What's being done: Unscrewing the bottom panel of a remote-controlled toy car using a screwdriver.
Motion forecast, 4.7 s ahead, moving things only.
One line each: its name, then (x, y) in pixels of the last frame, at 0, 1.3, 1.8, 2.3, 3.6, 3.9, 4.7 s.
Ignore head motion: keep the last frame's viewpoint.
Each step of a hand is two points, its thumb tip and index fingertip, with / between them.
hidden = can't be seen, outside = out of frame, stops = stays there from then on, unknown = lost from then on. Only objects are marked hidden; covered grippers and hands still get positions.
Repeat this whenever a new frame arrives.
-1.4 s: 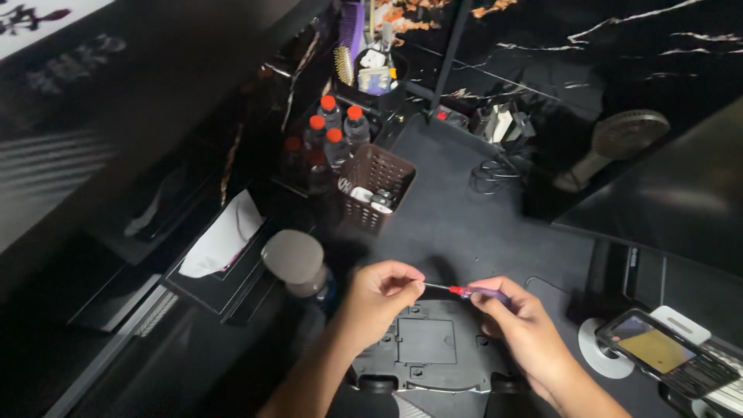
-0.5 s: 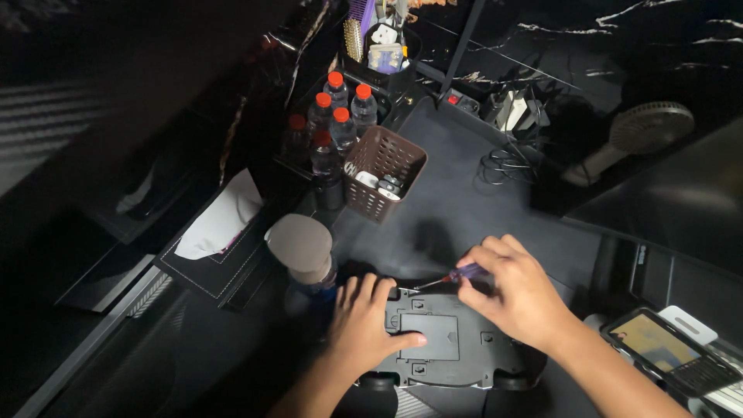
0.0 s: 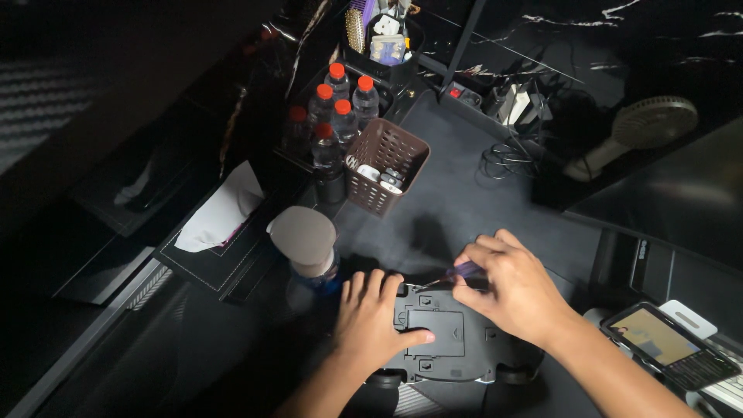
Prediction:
purple and red screwdriver: (455, 274) (442, 279) (438, 282) (440, 280) (447, 284) (440, 285) (428, 283)
right hand: (461, 290)/(460, 266) (442, 270)/(462, 270) (438, 285)/(448, 270) (440, 272)/(465, 276) (449, 287)/(457, 260) (446, 284)/(456, 284) (428, 278)/(436, 264)

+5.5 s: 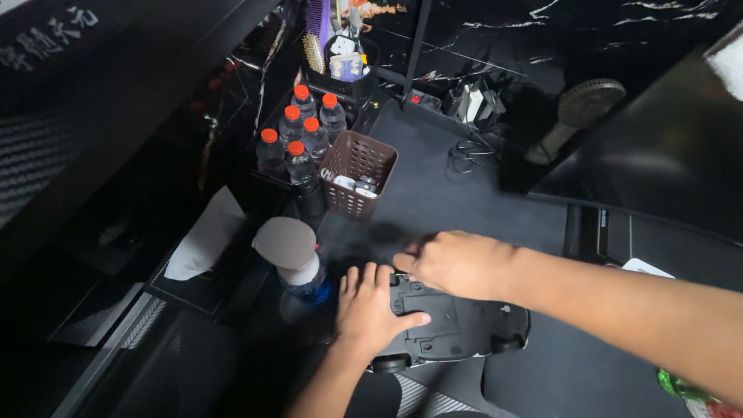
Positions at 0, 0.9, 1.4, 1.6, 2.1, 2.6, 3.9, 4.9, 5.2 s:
purple and red screwdriver: (411, 271) (413, 272) (421, 273) (424, 266) (426, 268) (420, 270) (421, 274) (417, 279) (534, 225)
left hand: (427, 322)/(385, 274) (428, 321)/(388, 278) (431, 317)/(390, 277) (431, 319)/(391, 275) (431, 321)/(392, 279) (429, 322)/(390, 278) (430, 324)/(390, 281) (432, 306)/(389, 267) (420, 303)/(409, 278)
right hand: (420, 279)/(413, 263) (416, 272)/(431, 264) (431, 268)/(440, 267) (435, 274)/(426, 250) (437, 272)/(438, 254) (430, 274)/(423, 244) (420, 269)/(430, 262) (418, 273)/(432, 262) (534, 226)/(542, 231)

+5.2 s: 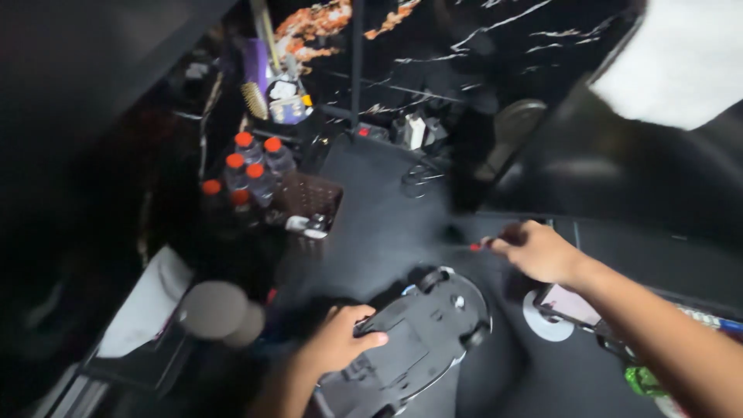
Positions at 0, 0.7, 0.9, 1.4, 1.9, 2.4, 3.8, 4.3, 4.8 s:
black toy car: (404, 346) (416, 344) (416, 344) (416, 344) (416, 344) (416, 344) (422, 341) stops
purple and red screwdriver: (488, 244) (486, 251) (485, 251) (492, 254) (463, 276) (404, 302) (355, 294) stops
tiny screw: hidden hidden hidden (434, 237) (405, 263) (357, 279) hidden hidden hidden
left hand: (384, 340)/(374, 313) (419, 260)/(419, 255) (415, 257)/(420, 256) (423, 240)/(427, 236) (395, 264)/(398, 256) (353, 279)/(350, 266) (361, 333)/(320, 302) stops
right hand: (487, 246)/(497, 249) (488, 256)/(491, 259) (486, 257)/(491, 258) (501, 268)/(500, 260) (468, 289)/(473, 282) (417, 309)/(413, 313) (361, 308)/(353, 286) (367, 307)/(358, 287) (367, 309)/(358, 289)

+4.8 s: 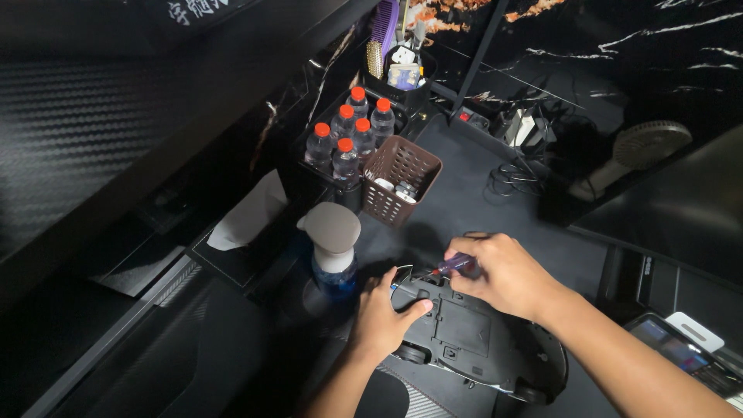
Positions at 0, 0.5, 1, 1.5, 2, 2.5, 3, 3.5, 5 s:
purple and red screwdriver: (449, 266) (438, 267) (434, 271) (436, 262) (436, 263) (431, 261) (436, 263) (440, 268) (450, 262)
right hand: (456, 282)/(450, 260) (433, 277)/(438, 264) (433, 271)/(453, 263) (438, 263)/(446, 251) (427, 254)/(457, 256) (427, 259)/(431, 246) (436, 260)/(445, 249) (442, 257)/(450, 263) (456, 269)/(452, 252)

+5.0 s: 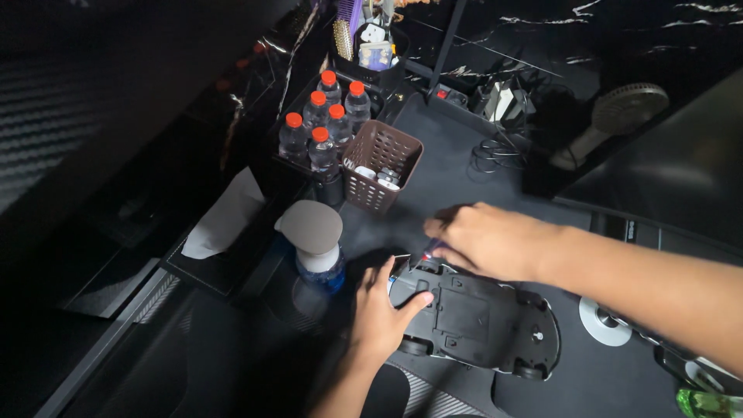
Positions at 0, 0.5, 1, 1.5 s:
right hand: (438, 258)/(434, 240) (448, 274)/(444, 258) (439, 266)/(438, 250) (440, 246)/(453, 235)

